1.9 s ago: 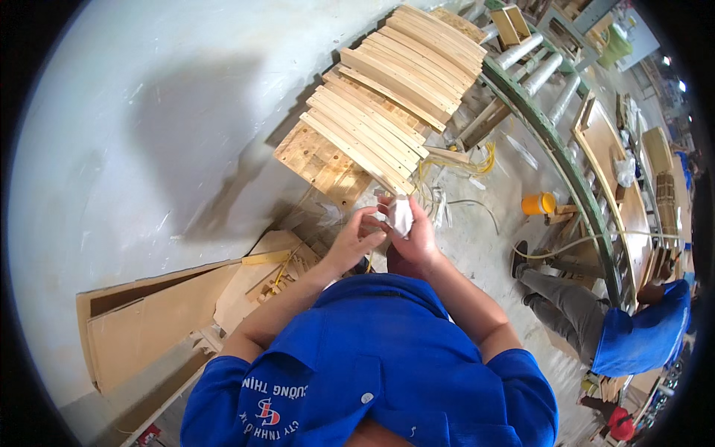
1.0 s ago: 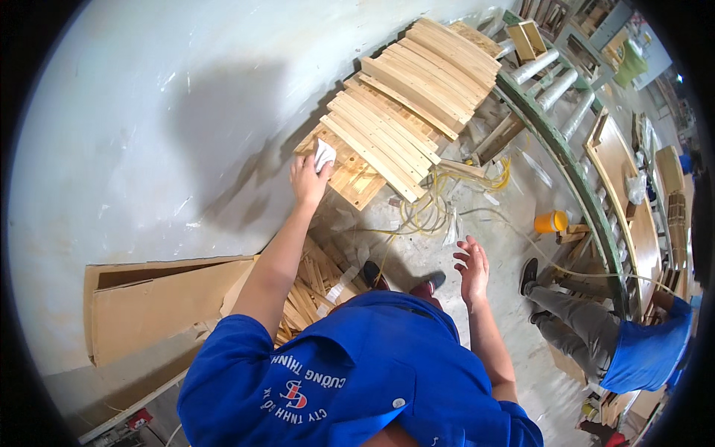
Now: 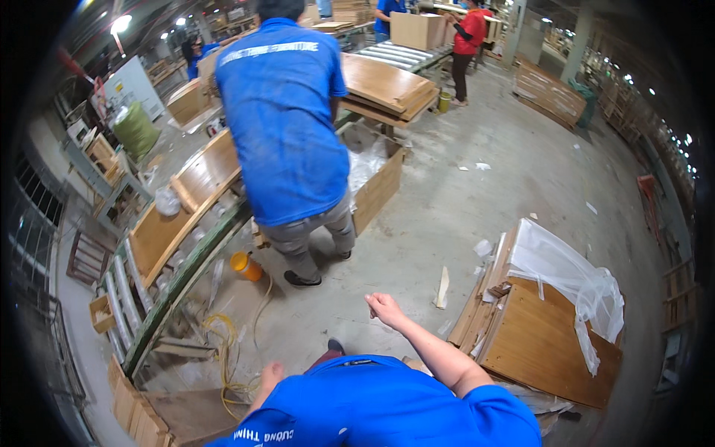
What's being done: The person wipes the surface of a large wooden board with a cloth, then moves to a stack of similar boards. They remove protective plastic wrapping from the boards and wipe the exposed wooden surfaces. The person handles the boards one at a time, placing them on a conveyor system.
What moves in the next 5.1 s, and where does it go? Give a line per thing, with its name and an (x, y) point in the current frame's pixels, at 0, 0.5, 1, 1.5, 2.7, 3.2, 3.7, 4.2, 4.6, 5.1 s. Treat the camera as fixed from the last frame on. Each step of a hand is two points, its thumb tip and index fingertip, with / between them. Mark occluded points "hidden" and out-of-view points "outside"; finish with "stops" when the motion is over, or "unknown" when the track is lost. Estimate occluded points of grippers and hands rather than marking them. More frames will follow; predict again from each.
stack of glossy wooden panels with cleats: (374, 83) (374, 83) (374, 83) (374, 83) (374, 83) (374, 83) (374, 83) (359, 77) (364, 67) (389, 58)
left hand: (280, 362)/(279, 360) (386, 242)/(382, 245) (446, 190)/(443, 192) (454, 156)/(454, 157) (418, 85)/(416, 86) (417, 97)/(413, 101) (439, 130)/(439, 136) (374, 138)/(372, 148) (401, 117)/(400, 120) (443, 90)/(445, 92)
right hand: (364, 298)/(368, 308) (496, 334)/(494, 342) (480, 298)/(480, 301) (538, 189)/(537, 191) (514, 114)/(514, 116) (490, 110)/(491, 112) (437, 91)/(437, 94) (417, 106)/(419, 115) (424, 88)/(423, 96) (446, 70)/(439, 75)

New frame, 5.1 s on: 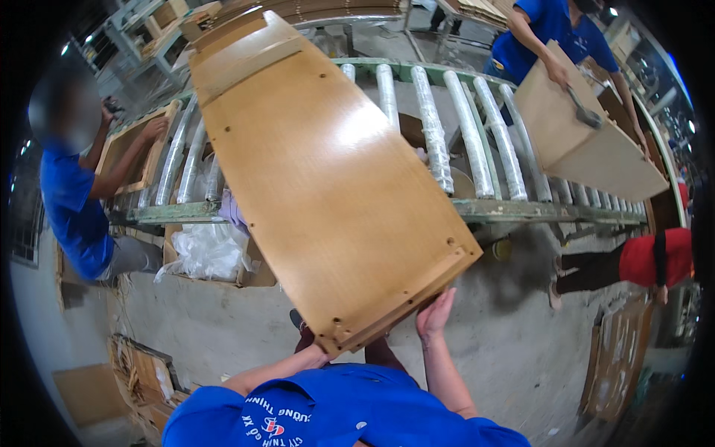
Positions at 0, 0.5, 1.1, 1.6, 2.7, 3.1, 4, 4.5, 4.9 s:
stack of glossy wooden panels with cleats: (311, 156) (363, 131) (340, 119) (344, 128) (336, 131) (334, 109) stops
small crumpled pinkish-white glue pouch: hidden hidden hidden hidden hidden hidden (358, 219) (365, 221) (532, 352)
left hand: (348, 324)/(362, 324) (270, 211)/(275, 215) (241, 95)/(238, 90) (237, 74)/(235, 74) (180, 159)/(177, 161) (264, 251)/(266, 247) (364, 218)/(355, 212) (377, 211)/(368, 207) (528, 346)/(530, 343)
right hand: (455, 290)/(440, 273) (510, 286)/(497, 271) (440, 314)/(449, 313) (450, 307)/(455, 304) (532, 213)/(531, 211) (435, 334)/(432, 338) (443, 427)/(438, 428) (481, 385)/(477, 383) (518, 393)/(516, 388)

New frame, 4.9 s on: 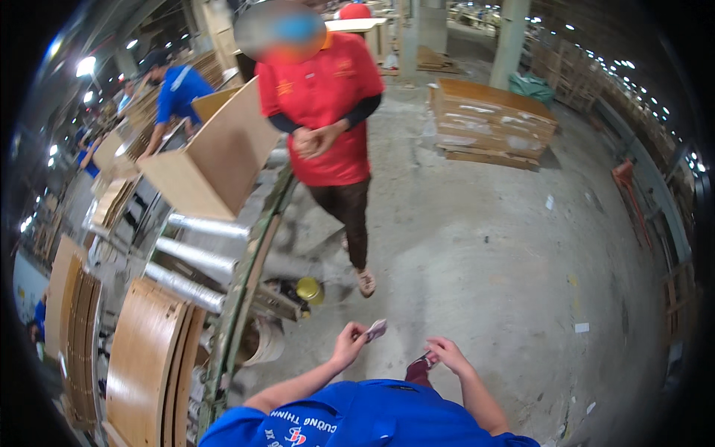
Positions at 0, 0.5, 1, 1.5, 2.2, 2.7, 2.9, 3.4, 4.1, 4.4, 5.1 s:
small crumpled pinkish-white glue pouch: (375, 330) (509, 221) (510, 168) (536, 137) (509, 88) (490, 78) (476, 77) (448, 89) (445, 94) (444, 94) (440, 87)
left hand: (363, 337)/(361, 333) (504, 225)/(504, 216) (505, 171)/(495, 170) (530, 137)/(526, 138) (508, 91)/(506, 92) (459, 116)/(455, 119) (454, 128)/(452, 133) (464, 134)/(466, 138) (462, 141)/(464, 145) (459, 141)/(462, 144) (460, 126)/(460, 129)
right hand: (428, 346)/(425, 340) (517, 224)/(513, 220) (516, 170)/(515, 171) (539, 139)/(536, 139) (507, 87)/(503, 86) (492, 77)/(487, 78) (477, 75)/(473, 77) (447, 88)/(444, 90) (443, 92)/(442, 94) (442, 92)/(441, 94) (439, 84)/(439, 87)

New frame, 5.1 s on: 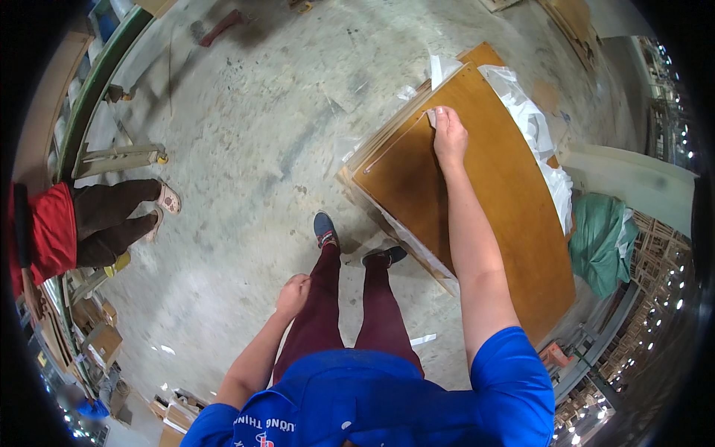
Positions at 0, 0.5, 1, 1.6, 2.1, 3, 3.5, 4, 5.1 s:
small crumpled pinkish-white glue pouch: (433, 117) (437, 110) (471, 79) (473, 74) (482, 85) (530, 159) (534, 167) (548, 201) (561, 243)
left hand: (310, 279)/(310, 277) (439, 197)/(448, 182) (439, 203)/(448, 185) (437, 202)/(446, 185) (434, 199)/(444, 184) (431, 193)/(440, 181) (428, 191)/(438, 179) (427, 190)/(437, 177) (530, 275)/(537, 267)
right hand: (440, 108)/(438, 110) (445, 98)/(442, 100) (479, 69)/(474, 72) (483, 67)/(478, 72) (492, 78)/(487, 84) (539, 154)/(532, 156) (543, 165)/(536, 167) (557, 200)/(549, 201) (569, 242)/(562, 241)

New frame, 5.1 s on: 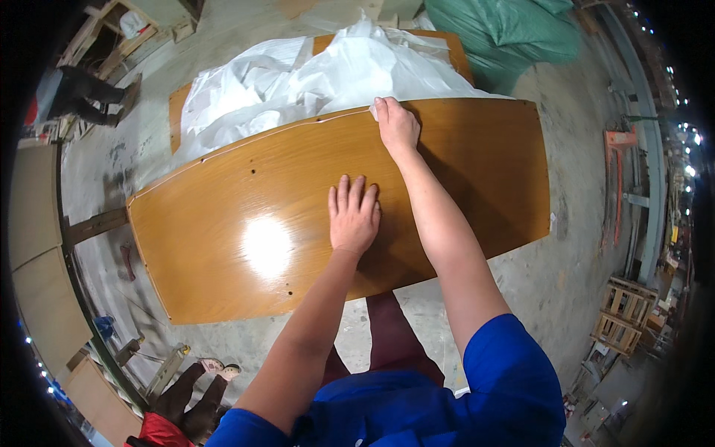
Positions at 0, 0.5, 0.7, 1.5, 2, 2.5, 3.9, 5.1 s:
small crumpled pinkish-white glue pouch: (375, 111) (445, 103) (444, 103) (515, 106) (521, 106) (533, 109) (545, 175) (531, 228)
left hand: (375, 202)/(373, 184) (371, 206)/(369, 187) (369, 207)/(367, 187) (364, 207)/(362, 189) (360, 209)/(358, 191) (359, 210)/(356, 190) (357, 204)/(355, 184) (366, 202)/(366, 184)
right hand: (377, 97)/(382, 104) (450, 93)/(450, 99) (451, 94)/(450, 101) (524, 98)/(518, 104) (532, 99)/(525, 106) (544, 104)/(537, 110) (554, 172)/(546, 178) (532, 229)/(528, 220)

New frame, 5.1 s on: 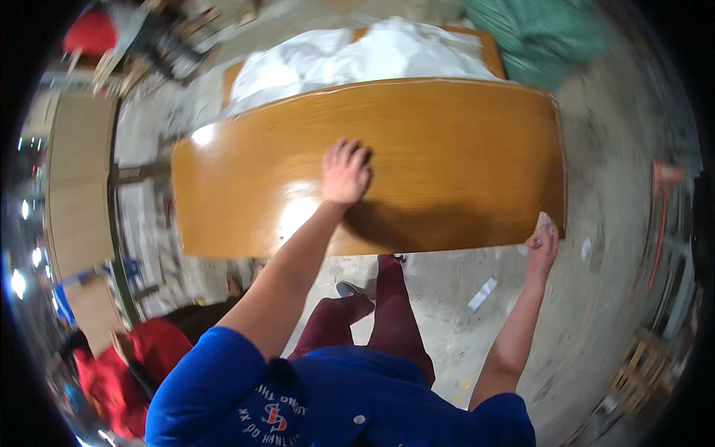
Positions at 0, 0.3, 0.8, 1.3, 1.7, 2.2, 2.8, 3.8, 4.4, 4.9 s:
small crumpled pinkish-white glue pouch: (543, 225) (381, 221) (297, 234) (296, 225) (286, 169) (285, 127) (281, 89) (268, 434) outside outside
left hand: (365, 167)/(365, 150) (347, 267)/(350, 256) (302, 386)/(302, 385) (310, 330)/(314, 327) (323, 348)/(327, 347) (332, 332)/(337, 330) (336, 341)/(341, 338) (278, 439)/(279, 436) outside outside
right hand: (543, 224)/(542, 216) (385, 219)/(380, 208) (291, 229)/(298, 225) (289, 218)/(298, 216) (278, 161)/(287, 159) (276, 118)/(290, 118) (275, 85)/(284, 87) (263, 430)/(262, 430) outside outside

